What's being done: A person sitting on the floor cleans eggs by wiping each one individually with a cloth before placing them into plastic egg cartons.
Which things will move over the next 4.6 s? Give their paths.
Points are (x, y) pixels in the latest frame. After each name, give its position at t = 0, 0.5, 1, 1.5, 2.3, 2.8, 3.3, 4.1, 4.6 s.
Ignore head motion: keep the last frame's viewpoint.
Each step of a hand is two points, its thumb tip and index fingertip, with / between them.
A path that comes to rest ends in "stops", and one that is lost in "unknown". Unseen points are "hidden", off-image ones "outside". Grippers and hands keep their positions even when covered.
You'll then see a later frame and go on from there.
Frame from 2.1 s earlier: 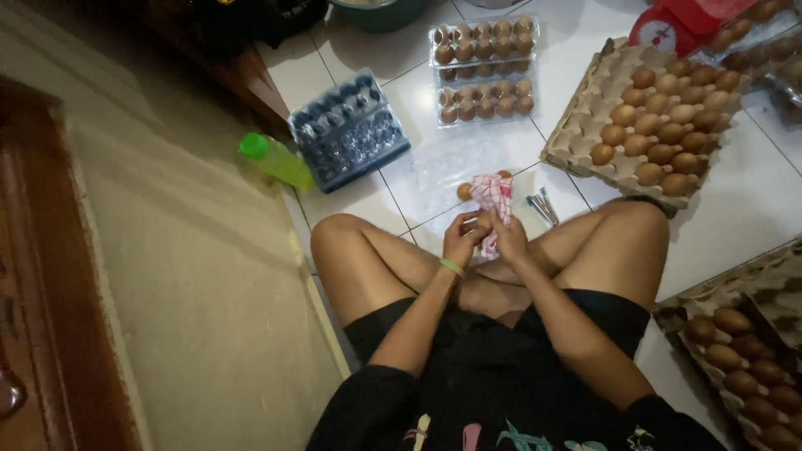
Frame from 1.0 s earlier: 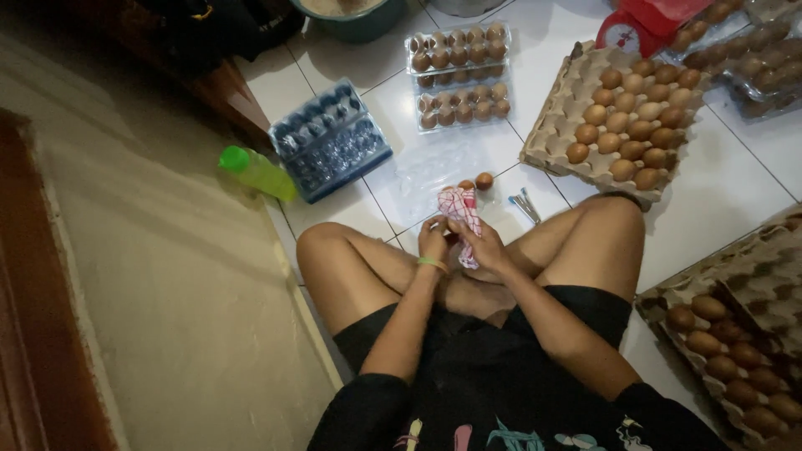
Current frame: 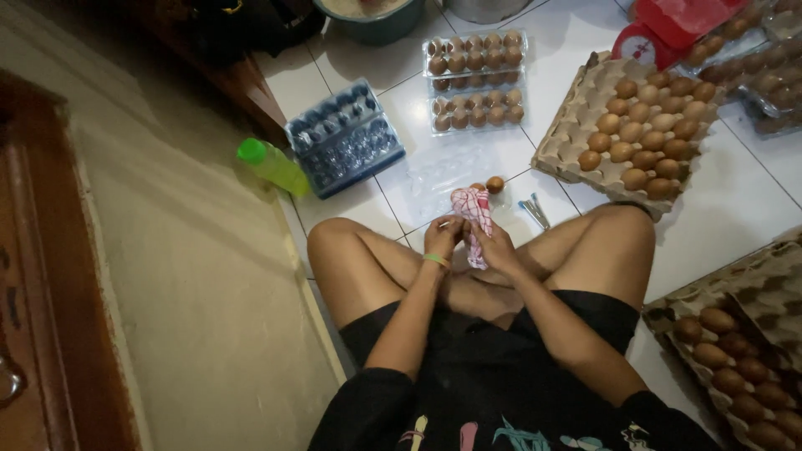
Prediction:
left hand: (463, 217)/(456, 213) (465, 221)/(458, 214) (467, 213)/(465, 211) (472, 220)/(468, 215) (470, 222)/(457, 210) (478, 233)/(469, 217) (456, 212)/(447, 210) (463, 221)/(453, 207) (479, 230)/(474, 221)

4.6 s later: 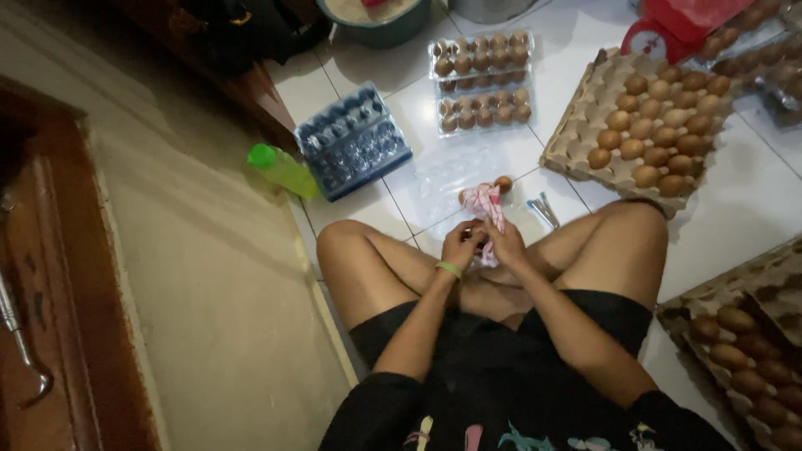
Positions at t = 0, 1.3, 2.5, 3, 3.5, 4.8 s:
left hand: (487, 231)/(482, 222) (486, 231)/(477, 218) (487, 234)/(485, 224) (474, 219)/(472, 215) (472, 219)/(466, 207) (473, 227)/(467, 212)

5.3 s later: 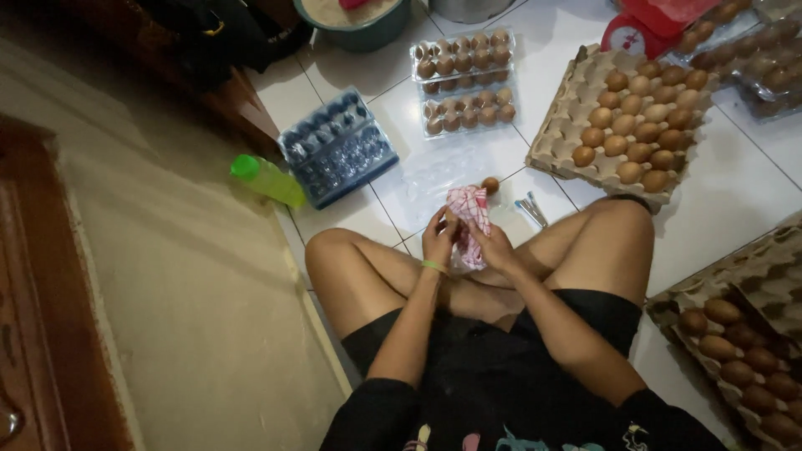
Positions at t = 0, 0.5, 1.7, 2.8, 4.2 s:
brown egg: (450, 227) (448, 233) (452, 228) (464, 225) (469, 226)
left hand: (454, 218)/(444, 206) (447, 221)/(446, 217) (455, 223)/(445, 211) (473, 227)/(461, 212) (478, 228)/(464, 216)

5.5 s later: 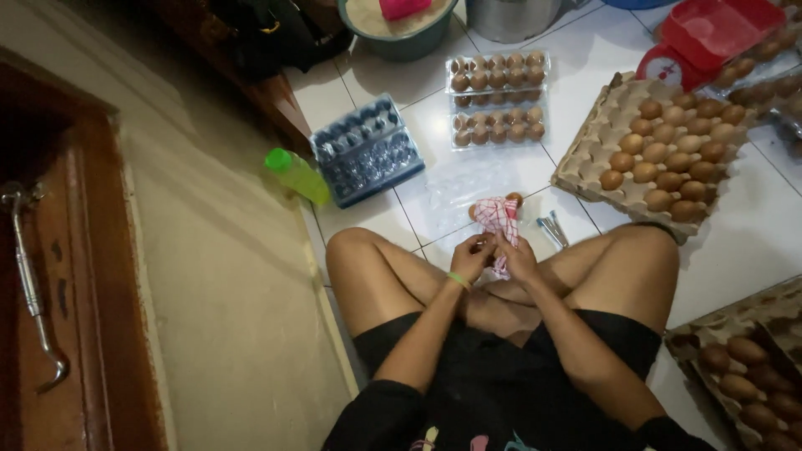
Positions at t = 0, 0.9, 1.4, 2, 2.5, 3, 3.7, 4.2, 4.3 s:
left hand: (501, 238)/(495, 235) (501, 235)/(494, 232) (500, 243)/(491, 225) (499, 241)/(489, 230) (493, 233)/(486, 229) (489, 232)/(480, 222) (483, 232)/(471, 228) (473, 228)/(470, 223) (473, 229)/(469, 223)

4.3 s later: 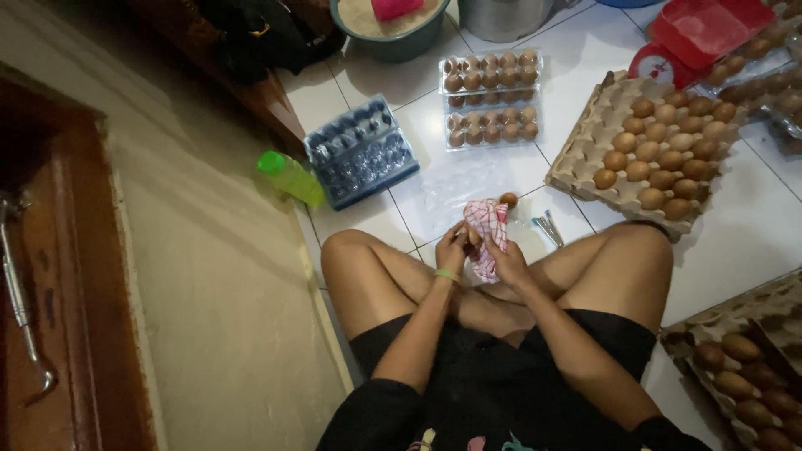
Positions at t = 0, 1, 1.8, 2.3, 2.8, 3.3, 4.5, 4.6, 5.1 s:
brown egg: (469, 234) (480, 247) (469, 239) (462, 237) (468, 239) (472, 239) (480, 246) (479, 243) (480, 239)
left hand: (467, 228)/(463, 223) (493, 239)/(488, 238) (479, 230)/(468, 227) (465, 228)/(455, 223) (468, 226)/(463, 228) (473, 230)/(470, 226) (492, 247)/(479, 233) (488, 245)/(477, 229) (487, 241)/(477, 226)

